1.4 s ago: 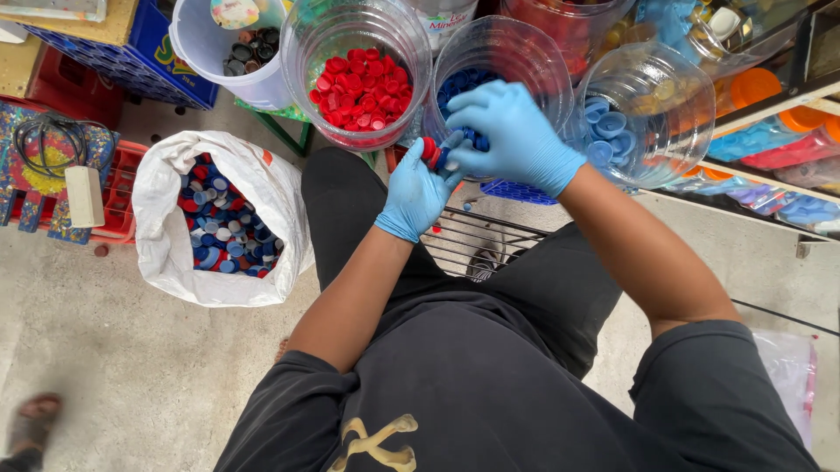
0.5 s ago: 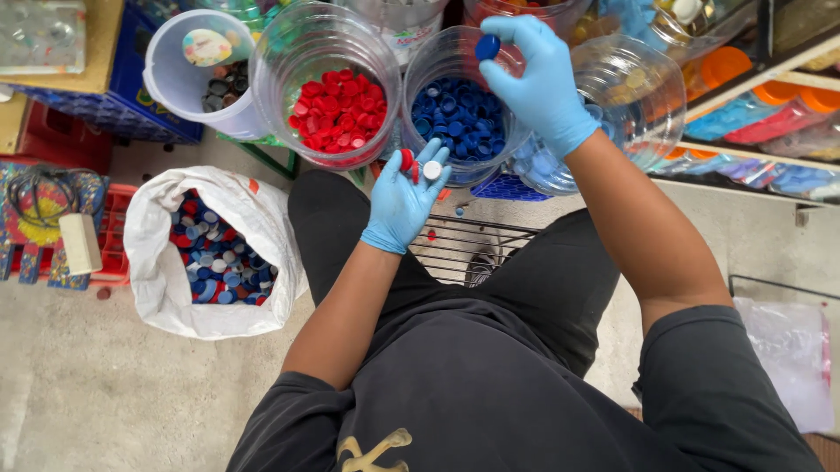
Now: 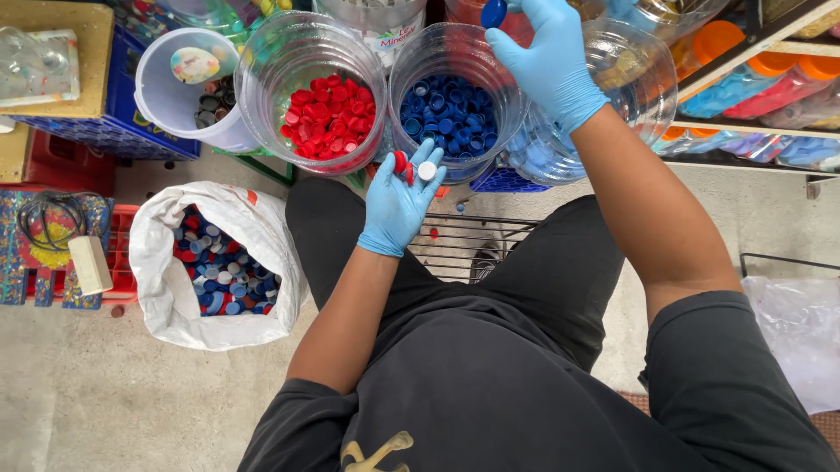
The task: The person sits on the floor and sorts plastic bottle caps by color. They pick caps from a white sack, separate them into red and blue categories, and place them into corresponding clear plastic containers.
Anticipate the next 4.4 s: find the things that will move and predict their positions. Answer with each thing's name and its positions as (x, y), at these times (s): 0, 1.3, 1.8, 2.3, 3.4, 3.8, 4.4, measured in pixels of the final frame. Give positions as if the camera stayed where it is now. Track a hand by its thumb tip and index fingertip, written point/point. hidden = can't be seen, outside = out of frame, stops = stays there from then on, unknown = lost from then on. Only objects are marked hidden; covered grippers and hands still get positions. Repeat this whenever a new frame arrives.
red bottle cap: (399, 161) (386, 167) (394, 191) (394, 161) (308, 48) hidden hidden
red bottle cap: (408, 173) (405, 182) (412, 205) (404, 185) (377, 193) (373, 186) (377, 177)
left hand: (394, 155)/(421, 143) (381, 157)/(393, 162) (388, 183)/(411, 174) (383, 160)/(403, 151) (382, 209)/(366, 163) (379, 197)/(366, 163) (384, 185)/(356, 151)

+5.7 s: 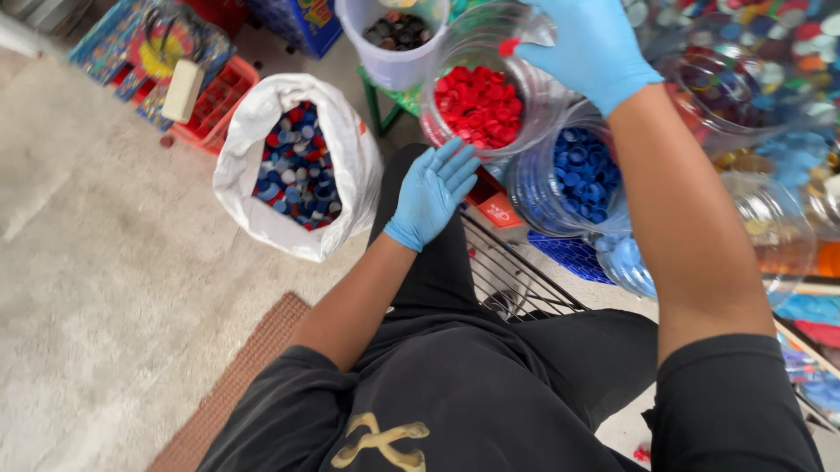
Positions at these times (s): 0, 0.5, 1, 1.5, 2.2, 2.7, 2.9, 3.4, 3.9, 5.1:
left hand: (433, 148)/(457, 138) (294, 169)/(302, 165) (343, 174)/(332, 159) (329, 159)/(327, 161) (328, 172)/(315, 169) (321, 171)/(309, 170) (322, 172)/(309, 173) (319, 163)/(309, 173) (313, 164)/(308, 170) (313, 175)/(309, 179)
right hand: (521, 43)/(536, 8) (514, 141)/(506, 116) (497, 250)/(485, 234) (506, 254)/(497, 239) (507, 259)/(501, 246) (508, 261)/(502, 248) stops

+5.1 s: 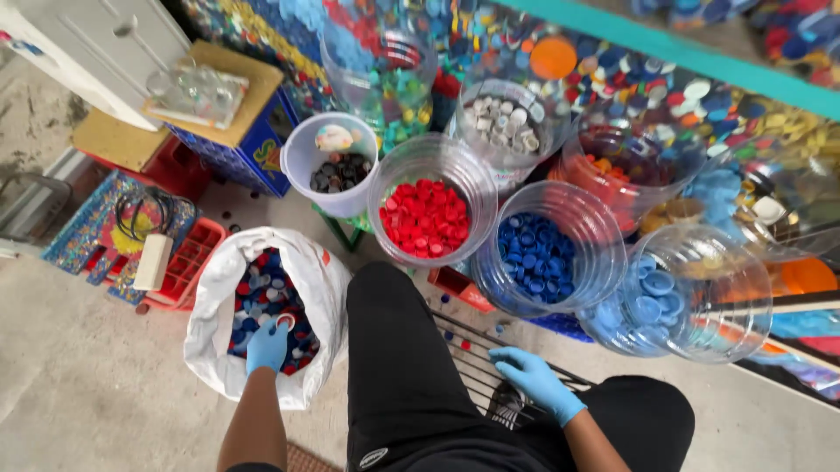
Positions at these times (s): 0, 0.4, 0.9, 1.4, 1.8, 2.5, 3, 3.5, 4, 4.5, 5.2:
wide white bottle cap: (285, 321) (287, 319) (274, 302) (257, 289) (247, 283) (231, 284) (228, 284) (345, 265) (490, 271) (485, 277) (491, 279)
red bottle cap: hidden hidden hidden hidden hidden (240, 284) (241, 281) (360, 268) (523, 282) (556, 258) (536, 264)
handful of mostly blue bottle caps: hidden hidden hidden hidden hidden hidden hidden (349, 299) (477, 306) (473, 314) (477, 314)
left hand: (284, 321)/(282, 324) (286, 318)/(285, 323) (274, 302)/(280, 318) (257, 286)/(265, 298) (246, 284)/(254, 284) (235, 278)/(244, 291) (232, 276)/(242, 289) (350, 262)/(352, 268) (498, 269)/(498, 271) (493, 278)/(495, 279) (500, 280)/(498, 277)
right hand: (497, 364)/(489, 353) (499, 362)/(490, 351) (497, 362)/(488, 352) (498, 362)/(489, 352) (500, 361)/(490, 351) (503, 361)/(490, 351) (501, 360)/(488, 351) (450, 332)/(440, 309) (508, 289)/(517, 262) (568, 255)/(542, 245) (523, 269)/(531, 245)

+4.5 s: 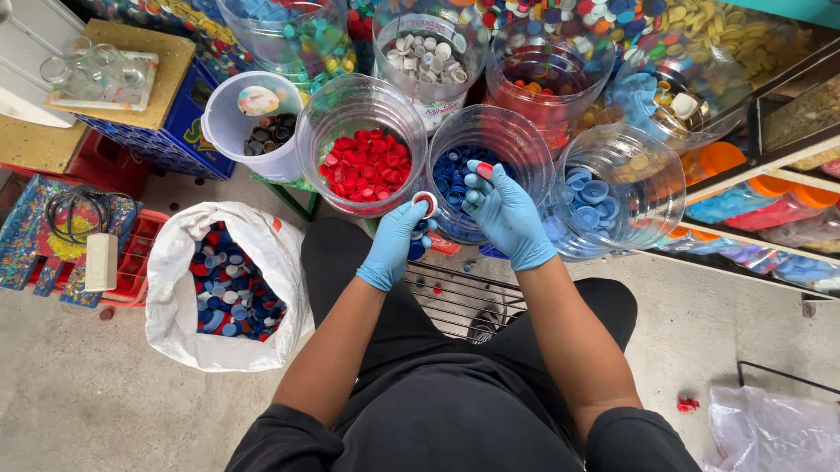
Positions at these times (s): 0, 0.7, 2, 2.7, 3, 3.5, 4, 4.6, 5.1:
wide white bottle cap: (424, 203) (429, 203) (410, 222) (425, 209) (422, 199) hidden hidden (414, 180) hidden
red bottle cap: (484, 170) (461, 176) hidden hidden hidden hidden hidden hidden hidden
red bottle cap: (424, 203) (429, 203) (410, 222) (425, 209) (422, 199) hidden hidden (409, 233) (415, 260)
handful of mostly blue bottle caps: (419, 240) (421, 239) (405, 255) (418, 248) (412, 241) (406, 225) (409, 224) (408, 220) (413, 245)
left hand: (431, 202)/(434, 204) (437, 202)/(435, 201) (413, 223)/(418, 226) (430, 207)/(431, 212) (420, 201)/(421, 205) (389, 187)/(397, 208) (394, 187)/(411, 193) (394, 195)/(410, 199) (407, 213)/(416, 228)
right hand: (493, 164)/(471, 162) (450, 183)/(455, 159) (396, 124)/(382, 107) (427, 225)/(411, 198) (417, 216)/(409, 189) (426, 212)/(426, 198) (400, 180)/(417, 190) (410, 172)/(423, 171) unknown

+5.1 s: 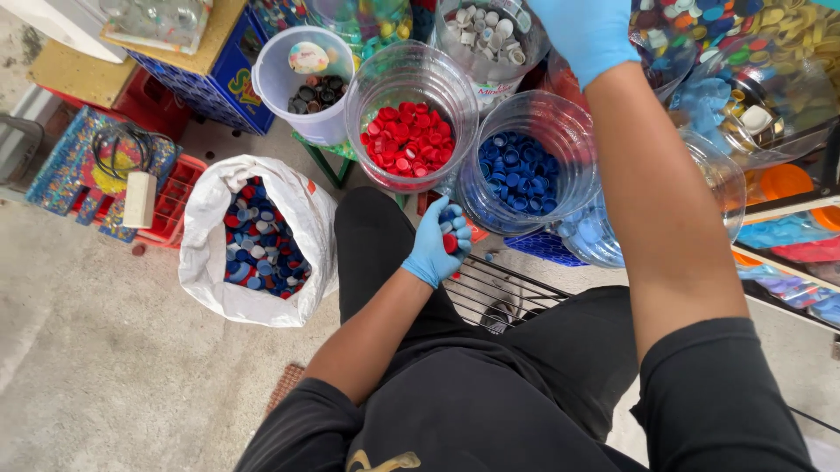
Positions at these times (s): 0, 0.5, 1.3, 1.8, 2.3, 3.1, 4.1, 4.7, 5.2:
red bottle cap: (450, 243) (451, 243) (459, 170) (452, 115) (435, 13) hidden hidden hidden hidden
handful of mostly blue bottle caps: (450, 227) (452, 225) (454, 146) (451, 186) (450, 210) (457, 176) (495, 207) (513, 182) (515, 188)
left hand: (449, 194)/(456, 211) (451, 197)/(458, 214) (442, 117)/(463, 137) (426, 144)/(452, 162) (429, 161)/(457, 192) (434, 128)/(467, 161) (517, 177)/(508, 185) (513, 136)/(533, 157) (525, 140)/(538, 145)

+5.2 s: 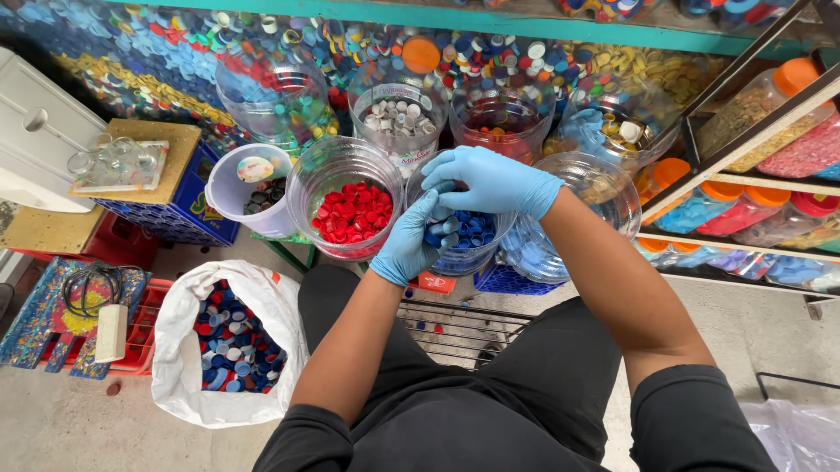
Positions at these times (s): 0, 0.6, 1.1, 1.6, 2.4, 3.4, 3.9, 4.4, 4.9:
handful of mostly blue bottle caps: (438, 229) (460, 259) (476, 273) (473, 250) (425, 251) (454, 262) (456, 257) (435, 259) (387, 272)
turquoise bottle cap: hidden (464, 187) (615, 117) hidden hidden hidden hidden hidden hidden
light blue bottle cap: hidden hidden hidden hidden (466, 187) (593, 164) hidden hidden hidden
white bottle cap: hidden hidden hidden hidden (420, 240) (456, 246) (463, 239) (440, 184) (416, 128)
left hand: (434, 189)/(447, 191) (473, 232)/(477, 223) (489, 255)/(492, 247) (485, 233)/(487, 217) (427, 223)/(433, 213) (455, 235)/(472, 234) (467, 233)/(478, 219) (438, 230)/(443, 220) (386, 257)/(399, 231)
right hand: (436, 200)/(425, 189) (467, 183)/(467, 180) (625, 108)/(620, 113) (597, 131)/(589, 127) (460, 204)/(457, 180) (588, 170)/(587, 156) (565, 178)/(563, 155) (439, 239)/(437, 222) (413, 128)/(421, 137)

